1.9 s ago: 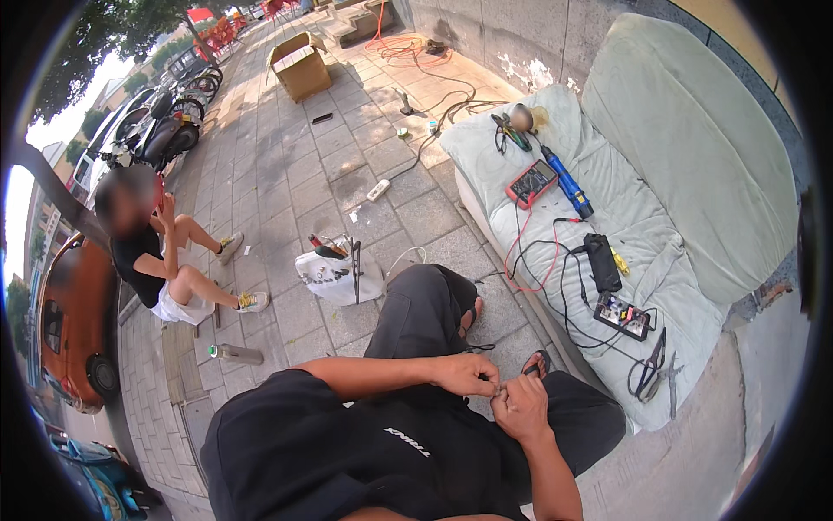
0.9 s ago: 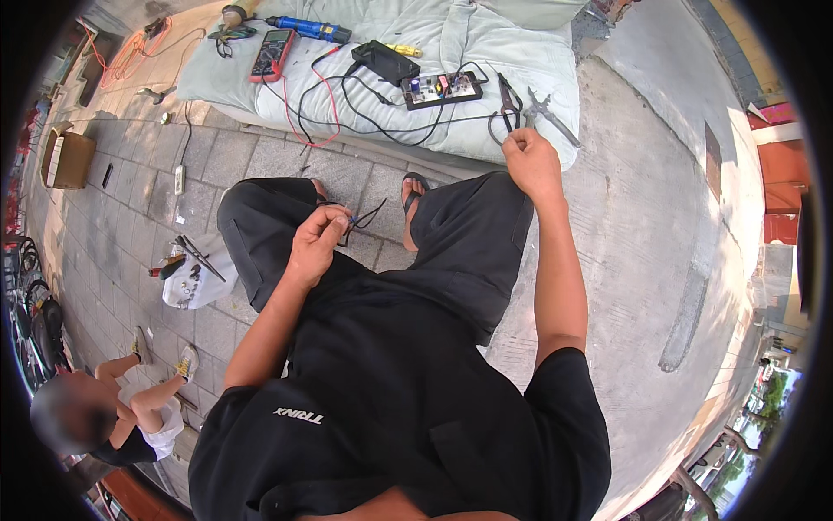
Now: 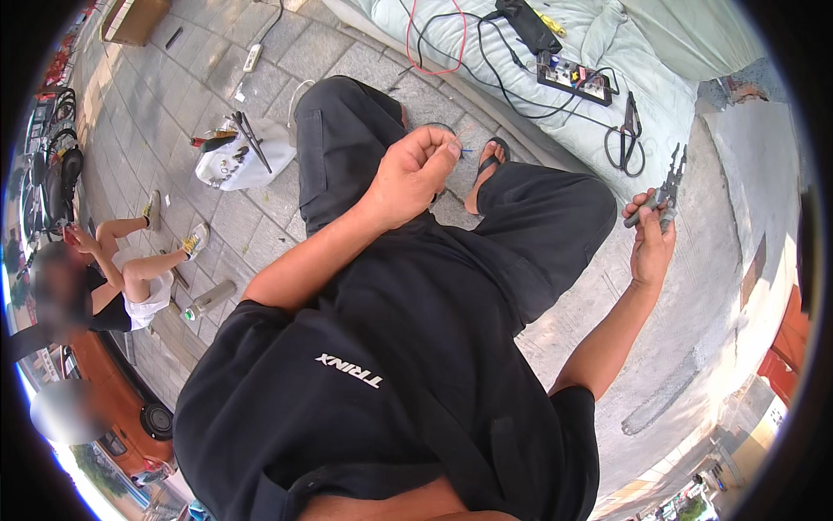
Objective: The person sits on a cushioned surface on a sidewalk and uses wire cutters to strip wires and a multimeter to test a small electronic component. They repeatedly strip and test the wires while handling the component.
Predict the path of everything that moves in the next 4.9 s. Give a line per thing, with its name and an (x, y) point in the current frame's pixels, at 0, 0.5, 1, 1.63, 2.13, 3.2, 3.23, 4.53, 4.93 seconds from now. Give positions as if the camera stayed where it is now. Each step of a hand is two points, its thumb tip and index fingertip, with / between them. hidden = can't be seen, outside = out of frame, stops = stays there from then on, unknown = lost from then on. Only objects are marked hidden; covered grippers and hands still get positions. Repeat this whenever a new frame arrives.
grey metal wire strippers: (666, 193) (484, 211) (467, 214) (465, 218) (464, 215) (557, 207) (517, 218) (513, 199) (535, 213)
black power cord with plug: (445, 159) (442, 174) (429, 178) (427, 178) (428, 180) (410, 174) (412, 175) (416, 175) (409, 170)
left hand: (456, 149)/(458, 151) (447, 162)/(457, 170) (435, 180)/(446, 178) (430, 181)/(439, 184) (431, 183)/(438, 188) (409, 172)/(417, 184) (411, 171)/(419, 183) (413, 176)/(417, 190) (411, 166)/(420, 177)
right hand: (640, 210)/(643, 193) (485, 238)/(501, 198) (479, 240)/(489, 200) (471, 241)/(483, 204) (470, 242)/(484, 203) (528, 237)/(539, 214) (507, 246)/(517, 221) (490, 224)/(503, 205) (525, 247)/(535, 213)

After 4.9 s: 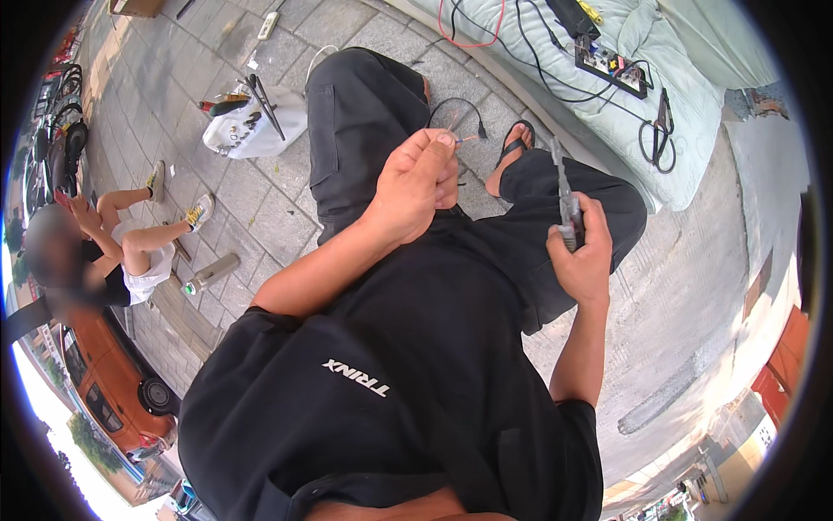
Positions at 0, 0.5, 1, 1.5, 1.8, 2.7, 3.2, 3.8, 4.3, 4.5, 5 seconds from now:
grey metal wire strippers: (565, 198) (484, 204) (616, 177) (688, 152) (684, 136) (685, 168) (685, 168) (685, 168) (685, 168) (684, 163) (615, 127)
black power cord with plug: (445, 141) (447, 144) (448, 142) (461, 151) (466, 160) (500, 107) (484, 103) (510, 77) (501, 88) stops
left hand: (448, 136)/(456, 149) (450, 142)/(459, 154) (448, 139)/(454, 149) (455, 155)/(460, 164) (455, 165)/(462, 172) (552, 67)/(538, 71) (550, 57)/(559, 52) (561, 58)/(561, 46) (563, 62)/(557, 67) (565, 60)/(561, 66) (560, 55)/(555, 61)
right hand: (558, 232)/(570, 198) (486, 231)/(502, 190) (603, 201)/(629, 180) (677, 153)/(699, 171) (675, 141)/(697, 142) (664, 90)/(676, 92) (598, 66)/(597, 57) (590, 53)/(594, 60) (671, 136)/(707, 150) (674, 153)/(695, 171) (616, 127)/(612, 119)

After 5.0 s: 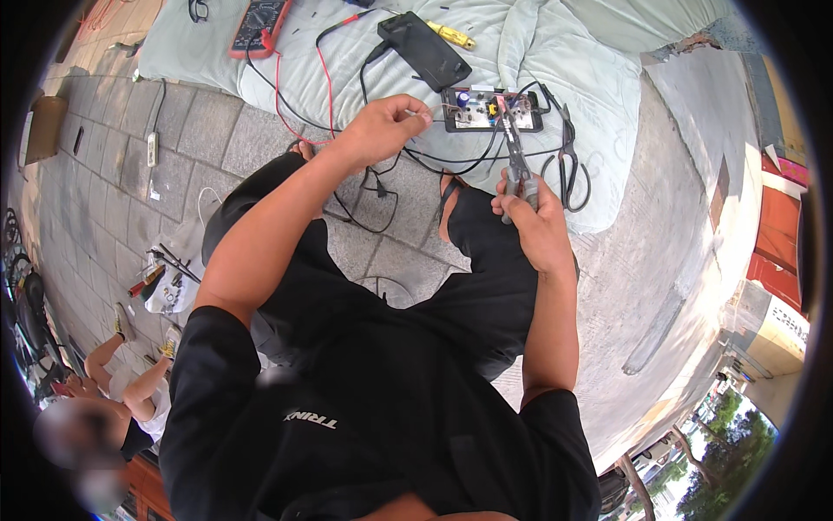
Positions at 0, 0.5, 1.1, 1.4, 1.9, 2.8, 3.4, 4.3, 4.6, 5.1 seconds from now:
grey metal wire strippers: (515, 159) (464, 167) (449, 150) (447, 148) (438, 148) (459, 154) (438, 157) (443, 153) (430, 174) (504, 134)
black power cord with plug: (368, 193) (375, 191) (378, 192) (380, 192) (390, 194) (388, 187) (389, 187) (388, 192) (383, 197) (367, 247)
left hand: (428, 121)/(426, 123) (433, 125)/(435, 123) (426, 135)/(434, 130) (428, 132)/(434, 125) (422, 135)/(428, 122) (421, 124)/(420, 133) (420, 136)/(418, 134) (418, 140)/(422, 144) (408, 154)/(412, 157) (385, 246)/(384, 231)
right hand: (508, 197)/(503, 182) (464, 200)/(472, 173) (452, 182)/(444, 175) (450, 180)/(445, 173) (447, 177)/(448, 160) (463, 187)/(453, 173) (444, 190)/(439, 184) (444, 185)/(438, 170) (438, 206)/(429, 183) (501, 179)/(497, 158)

